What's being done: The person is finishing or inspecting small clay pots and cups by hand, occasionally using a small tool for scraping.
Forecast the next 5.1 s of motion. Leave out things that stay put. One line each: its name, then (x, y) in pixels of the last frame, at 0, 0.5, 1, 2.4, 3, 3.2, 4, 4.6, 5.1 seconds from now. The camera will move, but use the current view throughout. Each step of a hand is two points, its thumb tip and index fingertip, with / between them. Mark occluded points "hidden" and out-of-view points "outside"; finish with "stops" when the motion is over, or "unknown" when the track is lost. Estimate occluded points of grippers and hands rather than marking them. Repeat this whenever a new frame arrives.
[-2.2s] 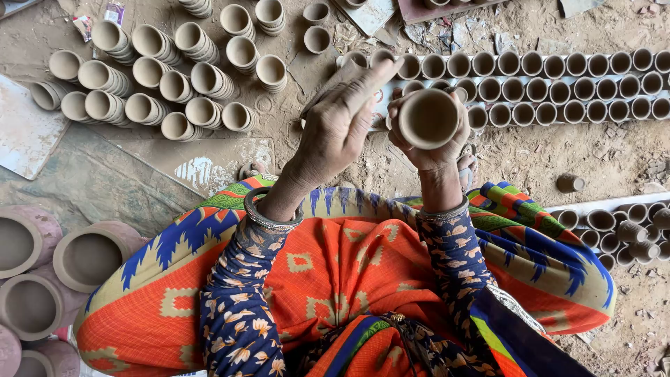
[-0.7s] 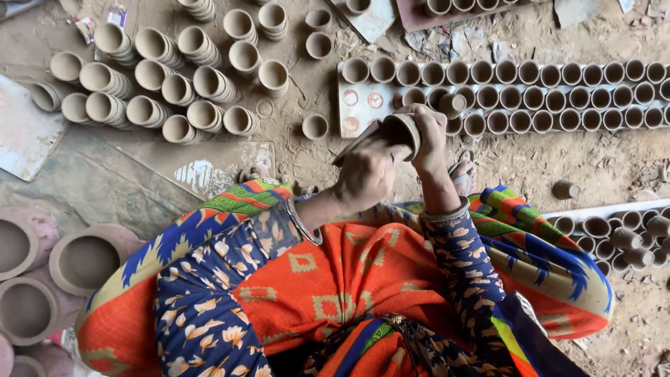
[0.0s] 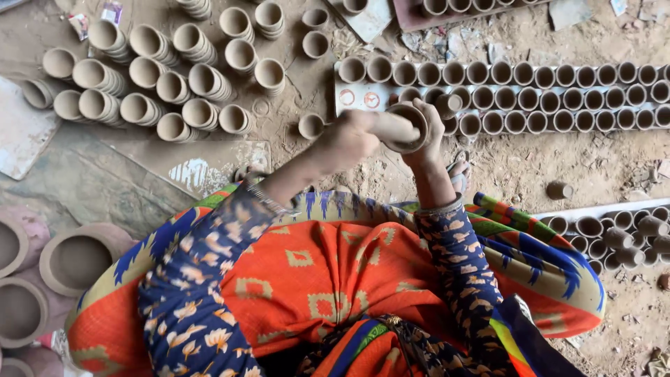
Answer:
flat piece of sandpaper: (345, 117) (337, 91) (363, 90) (351, 127) (377, 154) (384, 138) (366, 115) stops
small clay cup: (405, 128) (410, 128) (402, 118) (397, 139) (391, 149) (410, 129) (375, 151) stops
left hand: (370, 147)/(411, 133) (358, 118)/(388, 81) (361, 101)/(375, 74) (422, 180)/(429, 126) (407, 190)/(417, 171) (410, 186)/(423, 140) (374, 128)/(370, 94) (380, 109)/(387, 85) (366, 120)/(377, 102)
right hand: (425, 102)/(398, 104) (419, 102)/(384, 125) (422, 98)/(385, 103) (422, 126)/(391, 104) (407, 114)/(386, 119) (428, 110)/(411, 106) (379, 139)/(373, 144) (375, 144)/(372, 116) (378, 140)/(375, 132)

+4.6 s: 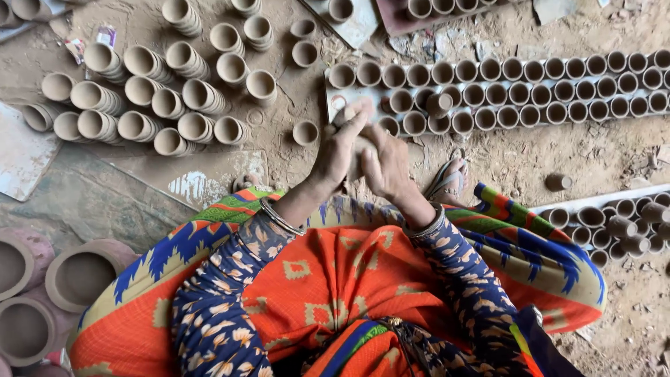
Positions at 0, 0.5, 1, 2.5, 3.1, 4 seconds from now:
flat piece of sandpaper: (351, 120) (350, 120) hidden (345, 134) (317, 112) (314, 88)
small clay cup: (359, 159) (362, 157) hidden (342, 168) (376, 106) (347, 104)
left hand: (363, 113)/(370, 91) (352, 126)/(362, 108) (380, 164)/(387, 132) (338, 112)/(357, 111) (309, 92)/(321, 87) (316, 90)/(325, 71)
right hand: (362, 148)/(358, 121) (365, 144)/(363, 137) (363, 156)/(363, 146) (343, 163)/(340, 150) (405, 88)/(359, 91) (366, 111)/(353, 107)

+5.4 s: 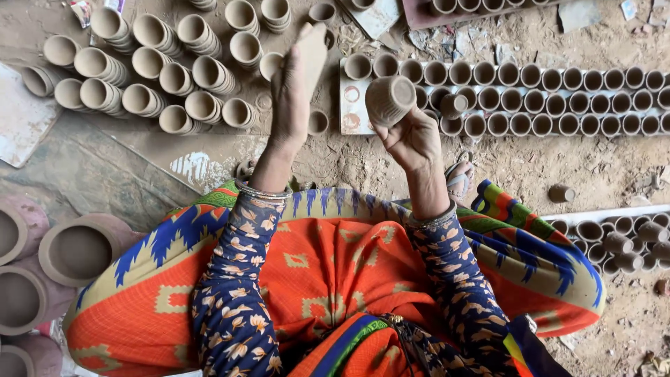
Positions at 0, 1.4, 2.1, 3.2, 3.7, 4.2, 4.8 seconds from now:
flat piece of sandpaper: (312, 61) (350, 91) (348, 105) (344, 96) (306, 64) (285, 85) (311, 145)
small clay cup: (389, 101) (392, 101) hidden (397, 100) (358, 105) (330, 108) (330, 125)
left hand: (291, 51)/(310, 26) (397, 122)/(399, 82) (395, 128)/(391, 86) (373, 96)/(388, 59) (292, 57)/(309, 36) (272, 74)/(291, 62) (318, 137)/(309, 114)
right hand: (415, 101)/(395, 90) (386, 117)/(389, 102) (385, 125)/(387, 108) (394, 120)/(394, 101) (362, 122)/(360, 117) (338, 121)/(333, 119) (336, 133)/(334, 133)

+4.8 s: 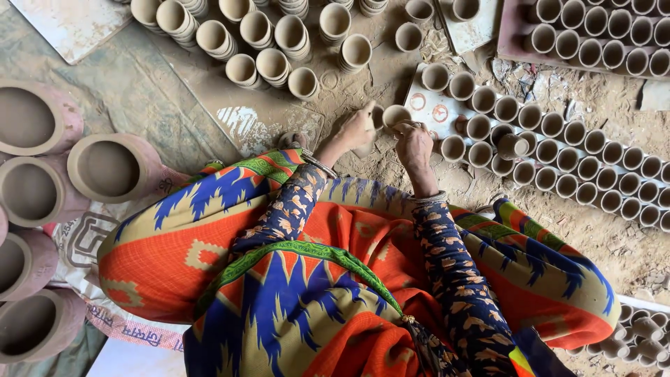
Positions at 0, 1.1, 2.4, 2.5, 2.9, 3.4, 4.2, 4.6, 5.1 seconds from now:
flat piece of sandpaper: (361, 131) (308, 112) (360, 87) (365, 93) (411, 110) (438, 111) (458, 76) (460, 79) (464, 81)
small clay cup: (397, 119) (301, 71) (311, 71) stops
small clay cup: (453, 149) (453, 149) (460, 136) (452, 128) (470, 120) (489, 129) (530, 168) (530, 177) (515, 179)
left hand: (370, 125)/(370, 100) (305, 90)/(299, 84) (363, 90)/(364, 75) (370, 93)/(372, 79) (413, 91)/(420, 79) (453, 108)/(466, 97) (447, 72)/(464, 46) (451, 73)/(470, 51) (455, 77)/(471, 55)
right hand: (394, 128)/(392, 127) (401, 135)/(401, 126) (432, 159)/(435, 141) (427, 141)/(432, 128) (483, 117)/(461, 114) (493, 122)/(471, 109) (487, 117)/(456, 132) (470, 119)/(437, 143) (461, 119)/(416, 136)

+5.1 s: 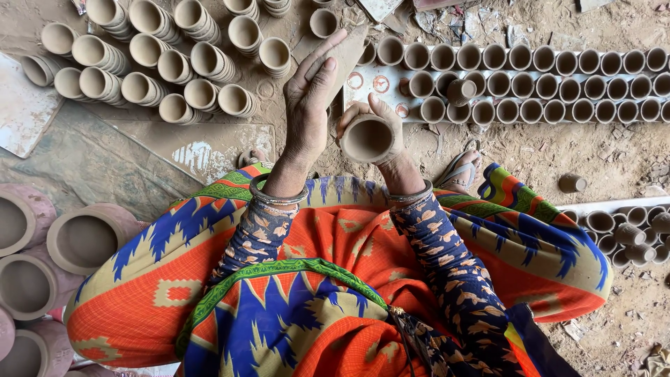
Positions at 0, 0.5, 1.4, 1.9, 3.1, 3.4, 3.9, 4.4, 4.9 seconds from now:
flat piece of sandpaper: (343, 61) (343, 61) (346, 64) (349, 62) (364, 72) (367, 74) (370, 73) (371, 77) (373, 77)
small clay cup: (368, 138) (375, 112) (358, 122) (377, 126) (391, 102) stops
small clay cup: (433, 110) (433, 110) (433, 110) (433, 110) (433, 110) (416, 115) stops
left hand: (329, 61)/(341, 34) (329, 61)/(340, 34) (333, 64)/(344, 39) (335, 65)/(348, 40) (351, 70)/(363, 48) (353, 72)/(365, 52) (356, 73)/(368, 53) (358, 75)/(368, 57) (360, 76)/(372, 58)
right hand: (377, 93)/(344, 124) (378, 94)/(351, 104) (367, 114)/(351, 113) (384, 123)/(380, 121) (408, 142)/(419, 127) (402, 149)/(412, 127) (399, 149)/(411, 130) (403, 142)/(404, 130) (402, 141)/(400, 136)

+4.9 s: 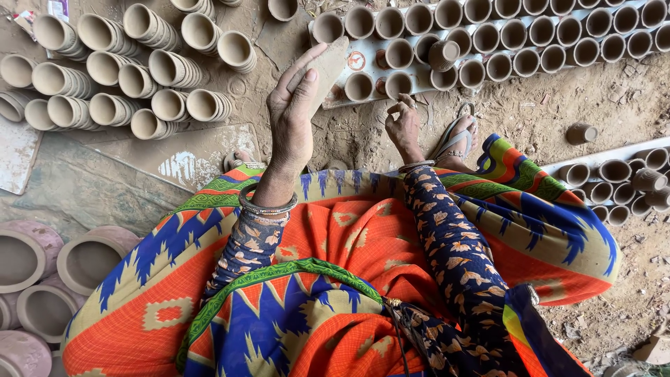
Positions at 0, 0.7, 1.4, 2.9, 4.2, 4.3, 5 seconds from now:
flat piece of sandpaper: (327, 69) (329, 73) (326, 74) (283, 70) (250, 67) (250, 66) (275, 69)
small clay cup: (399, 87) (399, 88) (384, 60) (351, 117) (313, 137) stops
left hand: (310, 71)/(322, 47) (315, 76)/(326, 52) (312, 76)/(324, 50) (270, 88)/(277, 56) (238, 88)/(240, 52) (237, 84)/(245, 56) (258, 84)/(265, 57)
right hand: (391, 118)/(389, 113) (398, 114)/(388, 105) (415, 56)/(412, 72) (365, 79)/(323, 98) (329, 132)/(329, 123) (326, 128)/(328, 122) (397, 97)/(401, 87)

